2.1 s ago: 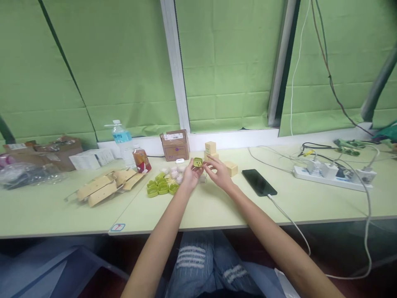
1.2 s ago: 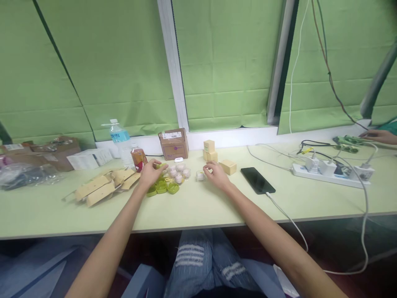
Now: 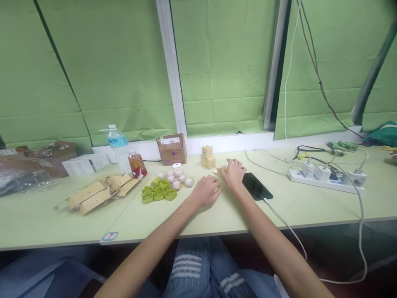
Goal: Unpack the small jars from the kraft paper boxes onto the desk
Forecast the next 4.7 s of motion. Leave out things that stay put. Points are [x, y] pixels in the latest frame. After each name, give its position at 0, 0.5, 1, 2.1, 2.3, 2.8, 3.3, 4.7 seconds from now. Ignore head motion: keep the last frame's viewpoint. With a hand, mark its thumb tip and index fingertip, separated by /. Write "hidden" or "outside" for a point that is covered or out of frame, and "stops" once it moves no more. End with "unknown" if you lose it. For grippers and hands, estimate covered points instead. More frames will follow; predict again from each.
kraft paper box: [226, 171] [211, 165] [203, 169] [208, 176] [209, 176] [211, 175] [207, 172] [133, 145]
left hand: [220, 188]/[218, 189] [214, 181]/[216, 166] [207, 169]/[200, 166] [207, 179]/[209, 172] [206, 179]/[208, 174] [208, 174]/[209, 177] [208, 175]/[210, 173] [132, 158]/[134, 150]
right hand: [222, 168]/[225, 162] [212, 173]/[214, 158] [208, 176]/[206, 162] [209, 181]/[205, 173] [211, 181]/[207, 173] [213, 180]/[208, 171] [211, 179]/[208, 167] [206, 173]/[205, 174]

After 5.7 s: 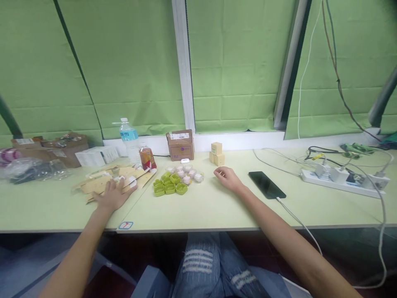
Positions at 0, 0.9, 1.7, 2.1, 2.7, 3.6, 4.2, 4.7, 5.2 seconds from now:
kraft paper box: [216, 147] [221, 151] [221, 167] [223, 169] stops
left hand: [135, 185]/[124, 178] [226, 176]/[229, 172] [224, 169]/[222, 163] [222, 168]/[218, 167] [221, 173]/[218, 169] [220, 172]/[222, 171] [219, 173]/[221, 173] [221, 173]/[221, 176] [219, 172]/[215, 165]
right hand: [215, 173]/[215, 176] [218, 154]/[224, 150] [219, 175]/[220, 166] [216, 177]/[218, 170] [217, 179]/[218, 170] [220, 176]/[222, 168] stops

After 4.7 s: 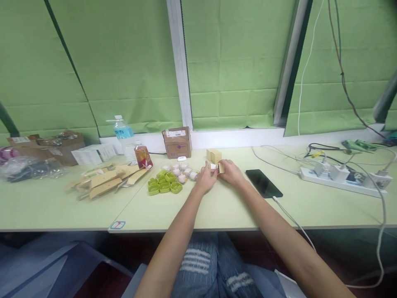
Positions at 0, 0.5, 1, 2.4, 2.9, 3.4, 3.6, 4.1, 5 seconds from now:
kraft paper box: [221, 167] [219, 168] [218, 169] [233, 166] stops
small pale pink jar: hidden [211, 170] [210, 169] [209, 164] [211, 163] [213, 163] [213, 164] [211, 163] [212, 160]
left hand: [217, 171]/[218, 174] [216, 171]/[212, 163] [213, 170]/[215, 169] [201, 161]/[203, 162] [203, 159]/[204, 163] [212, 161]/[215, 158] [210, 161]/[215, 160] [208, 160]/[214, 160] [207, 156]/[206, 157]
right hand: [219, 173]/[218, 166] [218, 174]/[217, 167] [215, 175]/[214, 167] [210, 175]/[212, 160] [211, 168]/[205, 157] [213, 166]/[209, 156] [211, 166]/[207, 159] [210, 165]/[206, 160] [211, 164]/[208, 158]

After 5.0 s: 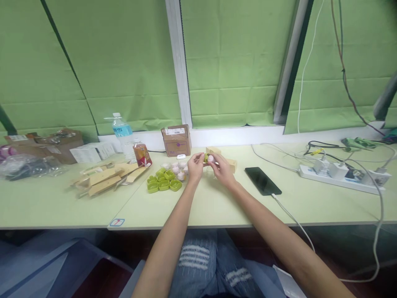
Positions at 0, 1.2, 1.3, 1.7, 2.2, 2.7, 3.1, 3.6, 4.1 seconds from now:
left hand: [206, 153]/[206, 155] [208, 155]/[206, 157] [211, 156]/[209, 157] [207, 155]/[209, 158] [208, 157]/[209, 158] [208, 158]/[209, 159] [207, 155]/[208, 162] [208, 154]/[207, 166] [208, 154]/[209, 162]

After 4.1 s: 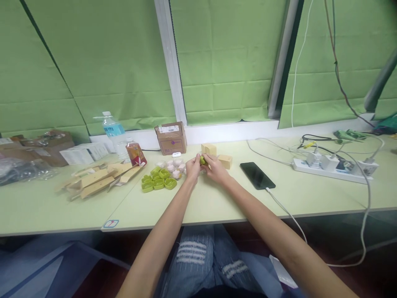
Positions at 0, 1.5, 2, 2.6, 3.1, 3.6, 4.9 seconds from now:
green plastic holder: [203, 161] [210, 156] [210, 156] [209, 156] [209, 155] [208, 159] [208, 158]
left hand: [202, 151]/[204, 159] [210, 157]/[208, 162] [209, 159]/[208, 160] [208, 157]/[207, 161] [204, 152]/[206, 160] stops
right hand: [205, 165]/[199, 155] [208, 157]/[207, 153] [208, 157]/[206, 153] [205, 159]/[205, 153] [204, 159]/[206, 149] [204, 162]/[205, 153] [202, 161]/[205, 154]

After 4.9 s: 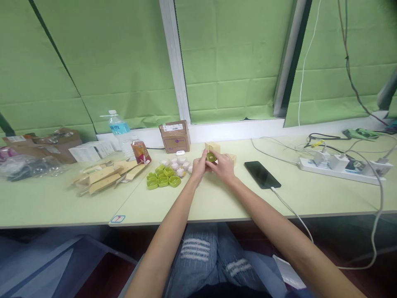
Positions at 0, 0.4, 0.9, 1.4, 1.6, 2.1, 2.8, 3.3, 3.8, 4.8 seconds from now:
kraft paper box: [233, 158] [233, 158] [233, 158] [233, 158] [232, 158] [228, 158] [223, 158] [224, 150] [218, 148] [217, 149]
green plastic holder: [212, 156] [211, 157] [210, 158] [194, 152] [176, 157] [165, 160] [177, 171] [185, 179] stops
left hand: [208, 149]/[213, 159] [208, 149]/[213, 160] [206, 150]/[211, 157] [190, 148]/[195, 151] [177, 152]/[179, 155] [170, 159]/[167, 157] [187, 182]/[192, 175] [227, 160]/[223, 146] [213, 159]/[206, 145] [212, 155]/[209, 148]
right hand: [205, 159]/[209, 152] [205, 160]/[208, 152] [205, 161]/[206, 151] [211, 153]/[210, 151] [216, 151]/[215, 155] [218, 152]/[216, 157] [223, 160]/[225, 154] [227, 145]/[220, 148] [216, 151]/[222, 147] [215, 153]/[218, 148]

